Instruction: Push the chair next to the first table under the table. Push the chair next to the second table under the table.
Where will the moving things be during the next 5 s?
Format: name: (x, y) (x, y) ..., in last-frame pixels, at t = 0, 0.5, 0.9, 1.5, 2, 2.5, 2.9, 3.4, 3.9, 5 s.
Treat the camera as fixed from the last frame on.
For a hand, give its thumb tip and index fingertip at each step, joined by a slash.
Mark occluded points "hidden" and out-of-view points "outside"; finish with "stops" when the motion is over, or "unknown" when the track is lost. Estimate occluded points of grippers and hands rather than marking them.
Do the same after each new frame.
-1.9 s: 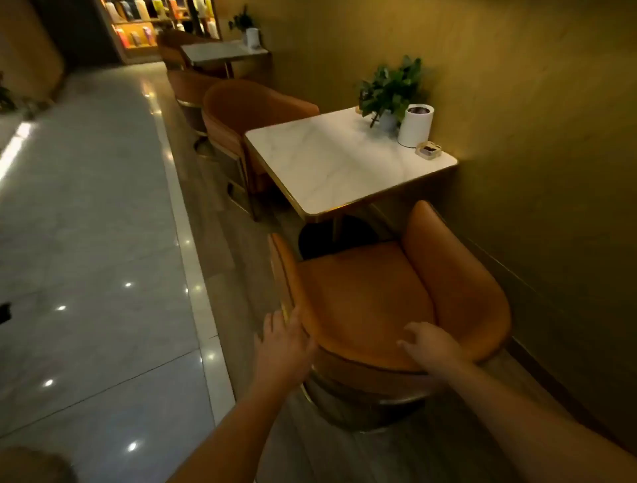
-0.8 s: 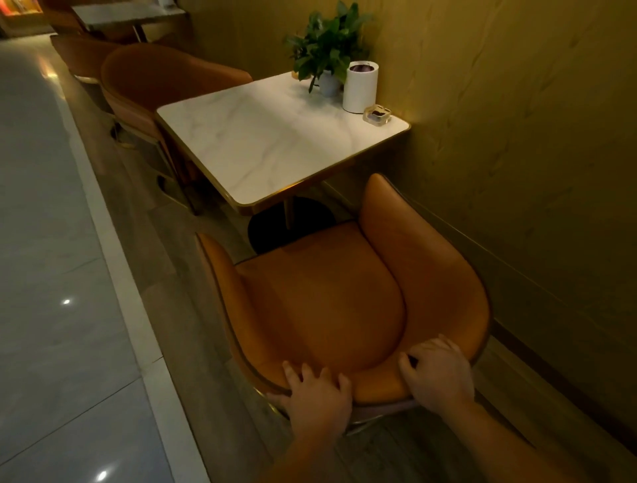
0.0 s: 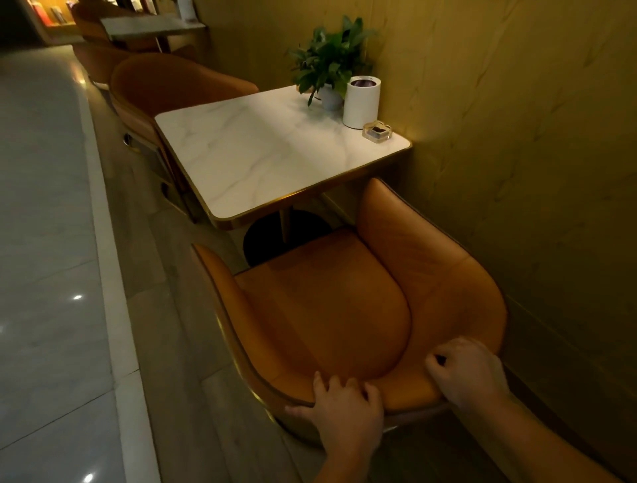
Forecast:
orange leather armchair: (343, 317) (357, 298) (357, 298) (359, 293) (359, 297) (359, 290) (355, 289) (364, 279) stops
left hand: (365, 378)/(359, 387) (400, 345)/(388, 355) (405, 344)/(392, 364) (413, 333)/(399, 352) (412, 336)/(397, 355) (407, 327)/(392, 343) (382, 325)/(367, 311) (338, 324)/(320, 293) (196, 310)/(196, 280) (102, 169)/(98, 150)
right hand: (426, 348)/(429, 362) (450, 319)/(459, 333) (448, 318)/(461, 334) (452, 307)/(457, 317) (451, 306)/(454, 315) (446, 301)/(456, 315) (427, 302)/(433, 304) (400, 306)/(404, 289) (282, 285)/(296, 270) (151, 155)/(169, 154)

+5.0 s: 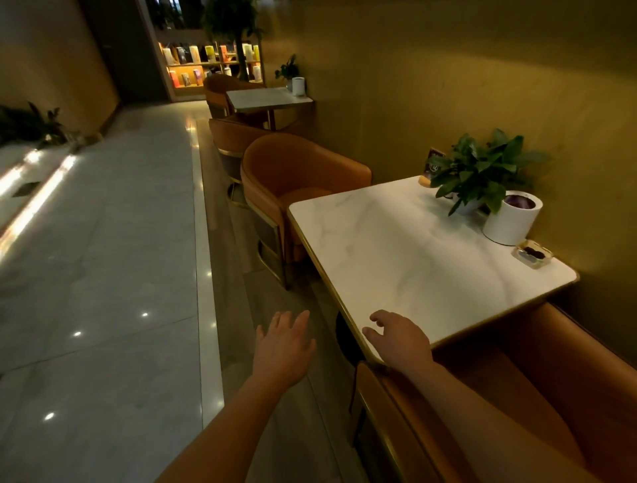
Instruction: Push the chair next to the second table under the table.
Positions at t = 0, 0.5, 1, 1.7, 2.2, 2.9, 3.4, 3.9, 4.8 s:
orange leather armchair: (297, 184) (297, 184) (297, 184) (297, 184) (297, 184) (297, 184) (293, 182) (299, 184) (323, 187)
left hand: (314, 335)/(305, 305) (247, 250)/(246, 232) (230, 198)/(231, 186) (220, 156)/(223, 152) (228, 143)/(234, 140) (252, 140)/(257, 142) (257, 143)/(259, 148) (264, 145)/(266, 149) (292, 141)/(296, 149)
right hand: (362, 324)/(369, 314) (280, 245)/(290, 243) (251, 197)/(258, 199) (238, 161)/(243, 164) (237, 153)/(244, 157) (251, 149)/(253, 157) (254, 150)/(253, 156) (261, 152)/(259, 155) (288, 150)/(288, 157)

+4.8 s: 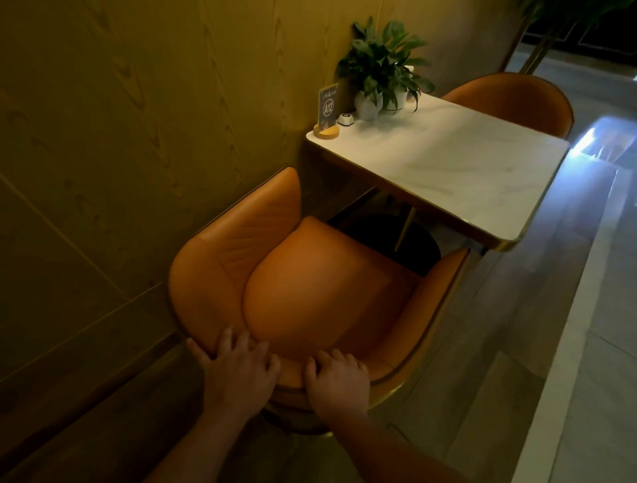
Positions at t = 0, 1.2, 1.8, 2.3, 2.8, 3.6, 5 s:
orange leather armchair: (309, 297) (302, 277) (302, 270) (300, 265) (302, 262) (302, 266) (310, 275)
left hand: (274, 354)/(266, 360) (270, 302)/(259, 310) (268, 295)/(254, 302) (263, 285)/(252, 293) (265, 284)/(250, 291) (257, 287)/(245, 287) (255, 292)/(245, 270)
right hand: (312, 359)/(316, 366) (325, 320)/(328, 344) (319, 313)/(321, 331) (314, 305)/(316, 321) (311, 306)/(314, 319) (304, 310)/(308, 322) (308, 297)/(315, 304)

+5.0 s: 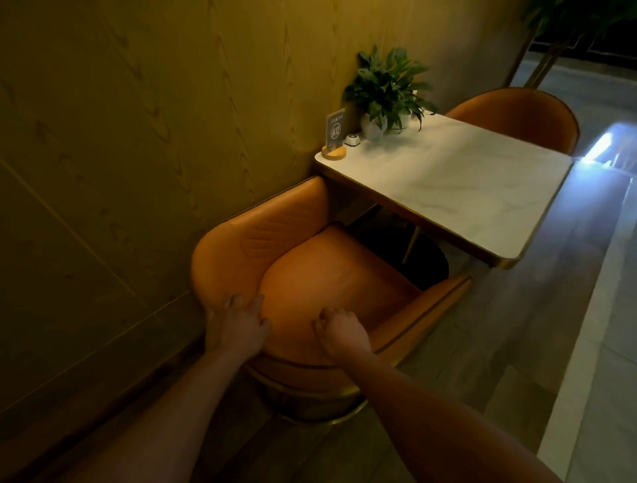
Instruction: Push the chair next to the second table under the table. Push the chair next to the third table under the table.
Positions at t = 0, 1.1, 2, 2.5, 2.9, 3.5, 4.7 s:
left hand: (269, 313)/(260, 291) outside unknown
right hand: (316, 317)/(322, 322) outside outside outside outside outside outside

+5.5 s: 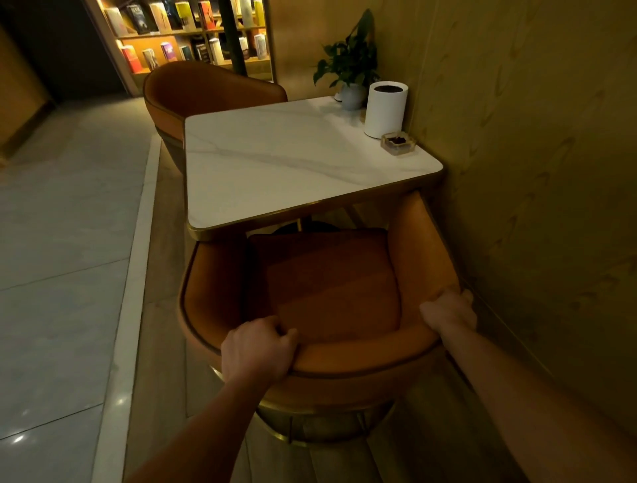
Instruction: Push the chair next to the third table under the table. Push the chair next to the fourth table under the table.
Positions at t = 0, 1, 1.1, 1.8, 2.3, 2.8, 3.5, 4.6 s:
orange leather armchair: (320, 304) (262, 226) stops
left hand: (293, 320)/(284, 336) (251, 388)/(223, 313) (232, 407)/(204, 323) outside outside (15, 115)/(8, 95) (26, 55)/(43, 55) (124, 43)/(143, 47)
right hand: (427, 308)/(439, 299) (364, 342)/(381, 286) (352, 355)/(372, 292) (87, 268)/(139, 223) (85, 150)/(120, 133) (87, 109)/(111, 101) (84, 69)/(101, 70) (143, 69)/(155, 74)

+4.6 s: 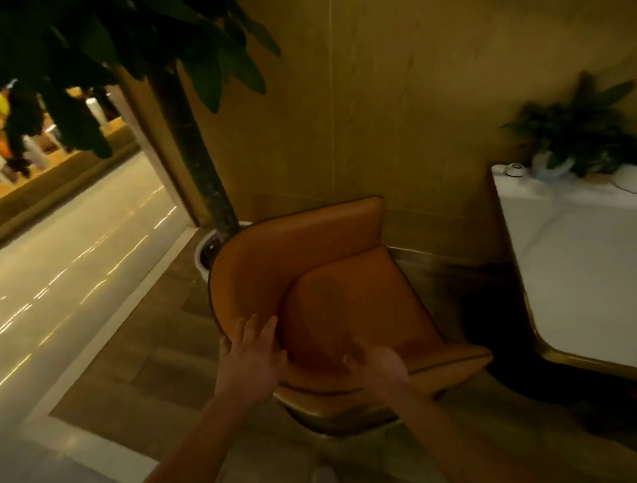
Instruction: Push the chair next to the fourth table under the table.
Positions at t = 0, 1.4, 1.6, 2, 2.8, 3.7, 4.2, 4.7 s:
orange leather armchair: (333, 309) (320, 306) (321, 303) (333, 285) (360, 263) (372, 246) (379, 243) (381, 252)
left hand: (286, 347)/(274, 312) (253, 320)/(264, 305) (256, 318)/(268, 300) (278, 288)/(289, 273) (311, 247)/(322, 236) (329, 229)/(340, 220) (336, 227)/(346, 220) (336, 221)/(344, 217)
right hand: (346, 354)/(351, 337) (282, 346)/(278, 357) (285, 344)/(280, 356) (303, 314)/(295, 327) (327, 271)/(319, 282) (342, 253)/(332, 260) (350, 252)/(343, 260) (352, 254)/(349, 263)

